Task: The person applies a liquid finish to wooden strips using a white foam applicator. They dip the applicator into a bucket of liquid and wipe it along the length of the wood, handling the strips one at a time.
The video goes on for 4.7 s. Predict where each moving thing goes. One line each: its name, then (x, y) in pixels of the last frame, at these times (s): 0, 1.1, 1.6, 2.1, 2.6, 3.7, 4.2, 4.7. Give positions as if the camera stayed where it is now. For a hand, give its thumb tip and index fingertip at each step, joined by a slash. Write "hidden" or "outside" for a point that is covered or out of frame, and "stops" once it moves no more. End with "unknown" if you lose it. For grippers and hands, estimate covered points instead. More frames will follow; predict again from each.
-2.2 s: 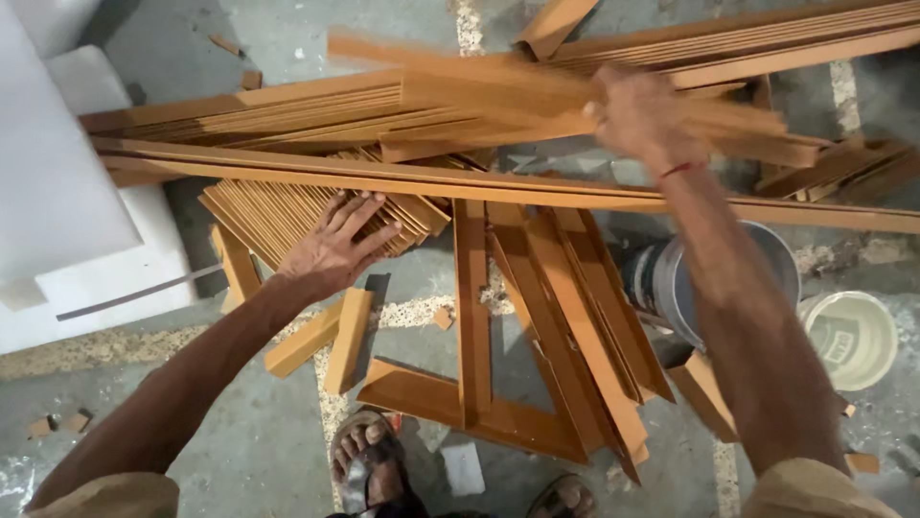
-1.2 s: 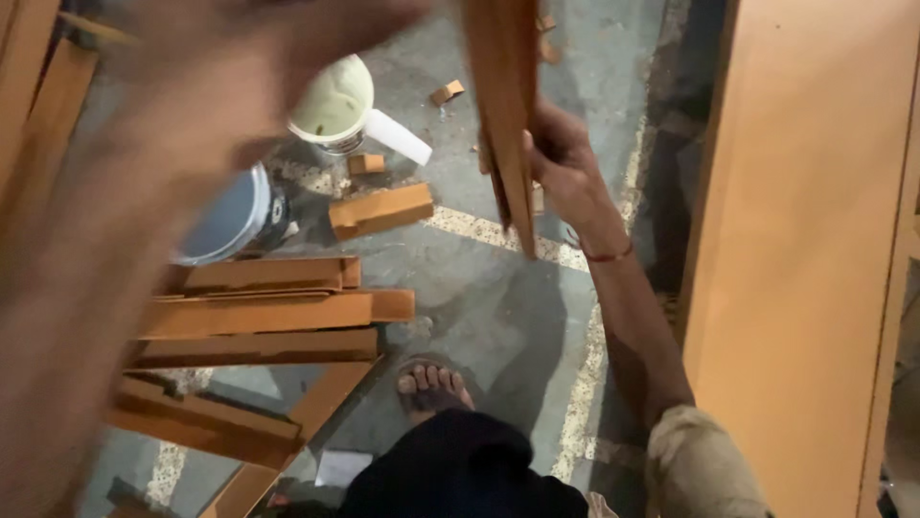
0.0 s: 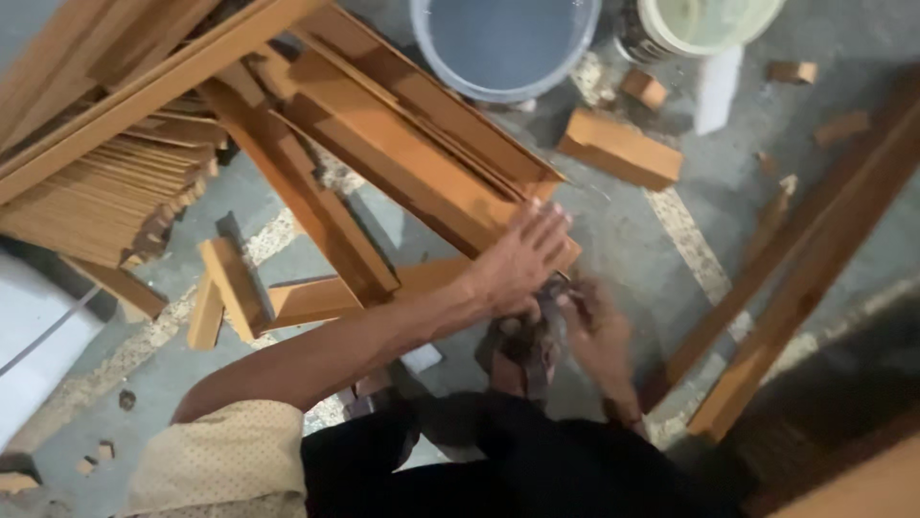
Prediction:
brown angled strip: hidden hidden hidden (853, 272) (853, 272) outside outside outside
left hand: (533, 299)/(563, 237) (442, 264)/(510, 194) (408, 286)/(468, 225) (406, 228)/(427, 175) (637, 229)/(654, 172) outside unknown
right hand: (570, 295)/(583, 271) (727, 315)/(732, 299) (739, 308)/(747, 297) (512, 254)/(544, 176) (609, 263)/(631, 225) (747, 375)/(736, 350) outside outside

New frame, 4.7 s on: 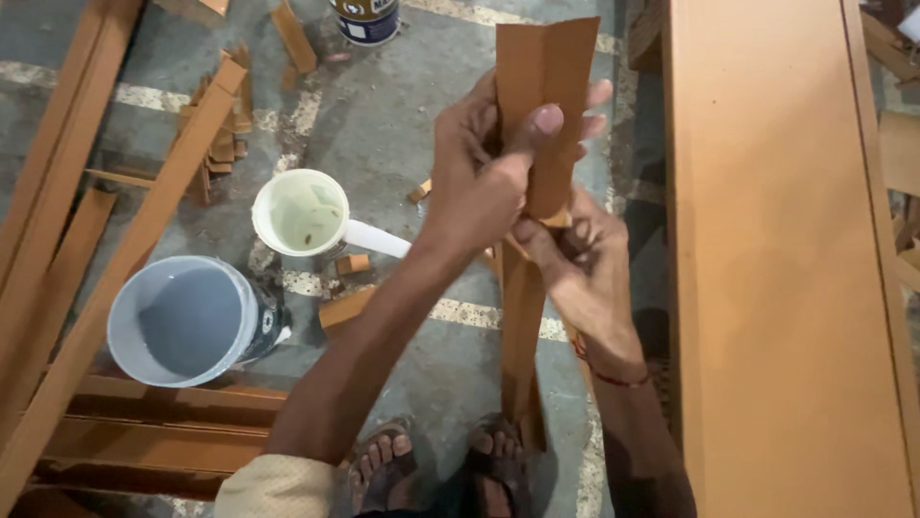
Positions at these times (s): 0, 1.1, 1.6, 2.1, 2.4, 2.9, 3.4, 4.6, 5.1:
brown angled strip: (532, 223) (512, 229) (496, 234) (527, 190) stops
brown angled strip: hidden (530, 234) (541, 231) (512, 244) (550, 254) (551, 269) (545, 229) (569, 219) (553, 220)
left hand: (552, 113)/(565, 73) (521, 290)/(532, 271) (516, 303)/(461, 264) (488, 234)/(507, 192) (542, 259)/(543, 233) (548, 179)/(572, 136) (527, 133)/(540, 111) (548, 270)/(557, 257) (530, 289)/(535, 283)
right hand: (521, 229)/(518, 198) (508, 358)/(502, 347) (539, 331)/(550, 319) (546, 381)/(531, 379) (554, 316)/(545, 285) (528, 275)/(518, 245) (527, 311)/(524, 289) (534, 324)/(537, 320) (524, 371)/(523, 359)

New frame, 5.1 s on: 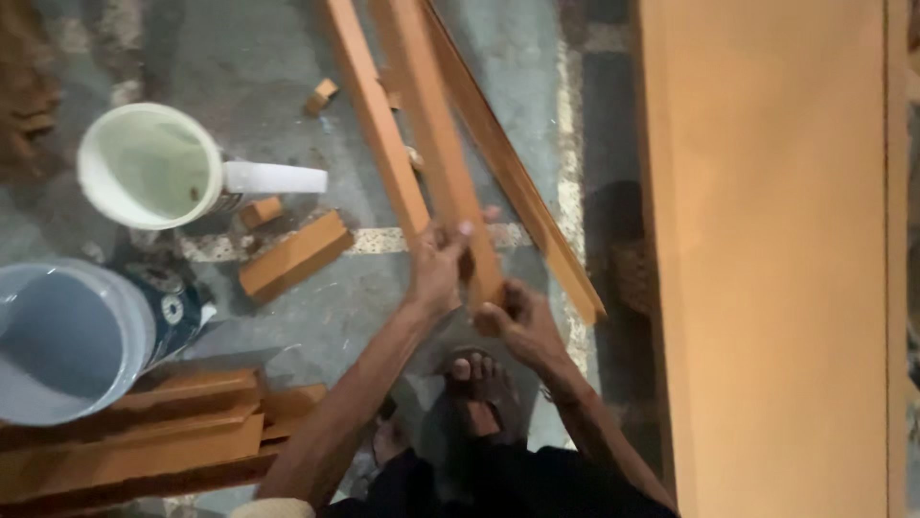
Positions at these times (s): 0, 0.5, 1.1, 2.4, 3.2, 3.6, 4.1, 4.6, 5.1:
brown angled strip: hidden hidden (526, 166) (481, 133) outside (561, 8) (482, 101) (473, 138) (448, 154)
brown angled strip: (515, 173) (508, 124) (526, 176) (582, 264) stops
left hand: (468, 214)/(475, 203) (483, 228)/(428, 179) (487, 215)/(465, 180) (477, 148)/(477, 113) unknown
right hand: (484, 305)/(483, 290) (548, 218)/(569, 202) (563, 244)/(556, 239) (545, 221)/(565, 184) outside (526, 47)/outside (479, 175)/(476, 154) (489, 289)/(483, 268) (505, 254)/(522, 238)

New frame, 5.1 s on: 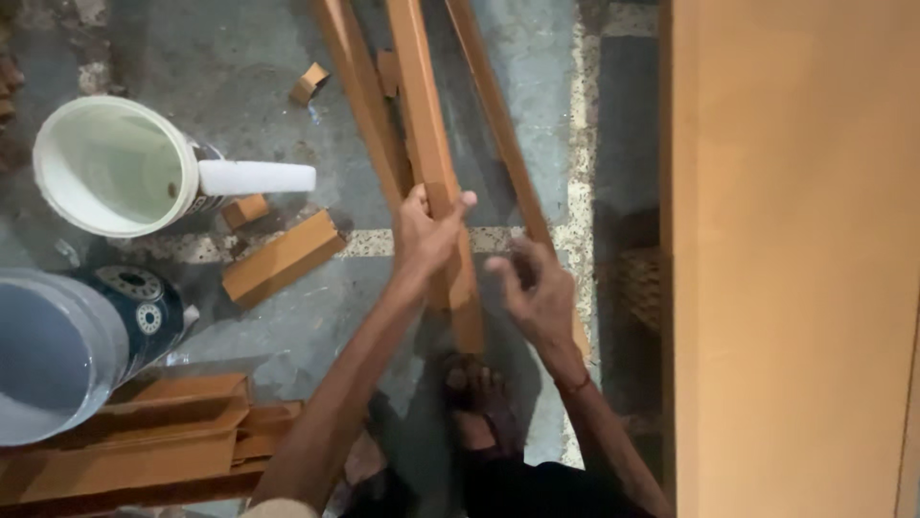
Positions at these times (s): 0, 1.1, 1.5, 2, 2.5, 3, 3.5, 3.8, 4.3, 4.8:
brown angled strip: (434, 158) (405, 158) stops
brown angled strip: (503, 137) (492, 185) (482, 184) (510, 186) (478, 162) (527, 150) (531, 170) (529, 175) (480, 176) (520, 161)
left hand: (471, 197)/(452, 190) outside outside (534, 180)/(563, 116) (463, 52)/(467, 48) (535, 187)/(539, 150) (552, 215)/(566, 177) (535, 210)/(542, 192) (502, 249)/(528, 244) (514, 281)/(524, 318)
right hand: (496, 262)/(514, 244) (458, 121)/(430, 69) (454, 108)/(456, 96) (501, 280)/(497, 262) (493, 310)/(487, 284) (520, 251)/(522, 244) (533, 323)/(534, 307) (522, 309)/(527, 308) (548, 333)/(548, 312) (504, 157)/(485, 147)

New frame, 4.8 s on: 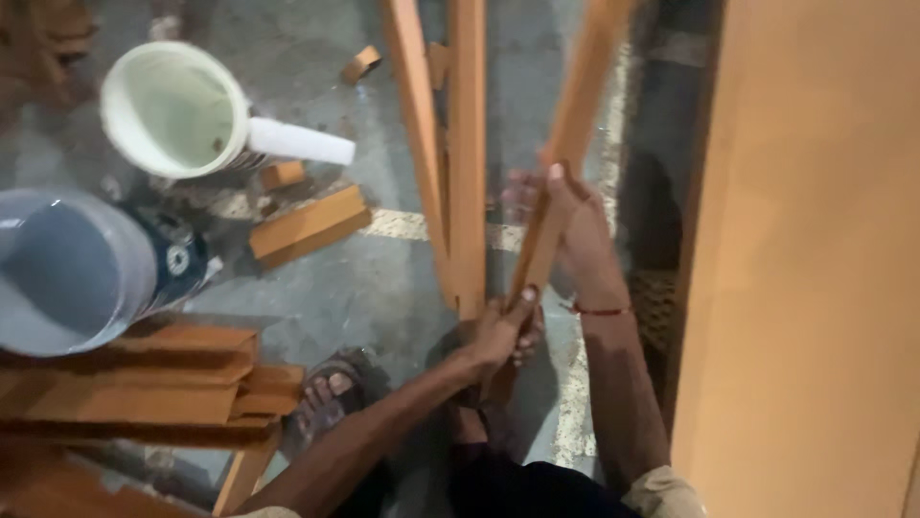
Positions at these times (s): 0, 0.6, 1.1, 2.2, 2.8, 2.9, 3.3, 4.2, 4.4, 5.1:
white foam applicator: (302, 142) (302, 142) (302, 142) (72, 276) outside outside outside (377, 129) (482, 192) (481, 259)
brown angled strip: (467, 144) (455, 73) (501, 35) (540, 153) stops
brown angled strip: (467, 129) (441, 76) (477, 35) (372, 155) stops
brown angled strip: (558, 180) (405, 134) (381, 117) (355, 162) (355, 149) (356, 143) (335, 126) (379, 151) (410, 174) (421, 194)
left hand: (531, 289)/(534, 326) (431, 238)/(448, 265) (415, 236)/(436, 266) (399, 278)/(443, 277) (407, 281)/(445, 269) (409, 280)/(445, 265) (386, 257)/(426, 235) (387, 256)/(423, 251) (406, 252)/(440, 246) (426, 260)/(444, 243)
right hand: (549, 172)/(531, 160) (434, 199)/(437, 155) (499, 172)/(484, 127) (46, 289)/(10, 229) outside outside outside (366, 77)/(352, 76) (485, 156)/(482, 149) (468, 258)/(485, 244)

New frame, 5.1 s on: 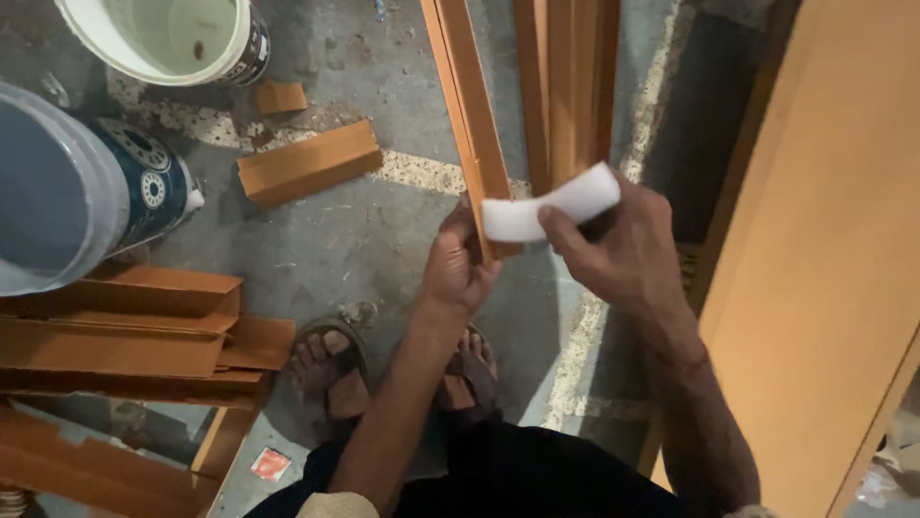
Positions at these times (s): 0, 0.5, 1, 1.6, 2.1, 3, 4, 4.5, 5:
white foam applicator: (551, 210) (532, 120) (549, 239) (540, 241) (537, 241) (571, 226) (571, 176) (548, 287) (532, 222)
brown angled strip: (471, 122) (473, 124) (473, 130) (471, 133) (476, 136) (485, 149) (482, 157) stops
left hand: (468, 201)/(490, 184) (466, 208)/(497, 195) (474, 207)/(499, 204) (477, 217)/(493, 193) (473, 221)/(489, 199) (472, 201)/(488, 188) (474, 189)/(492, 196) stops
right hand: (545, 210)/(560, 194) (527, 119)/(535, 111) (548, 246)/(555, 237) (542, 252)/(549, 238) (542, 255)/(546, 243) (544, 235)/(553, 216) (548, 185)/(552, 173) (540, 295)/(554, 289) (519, 234)/(530, 223)

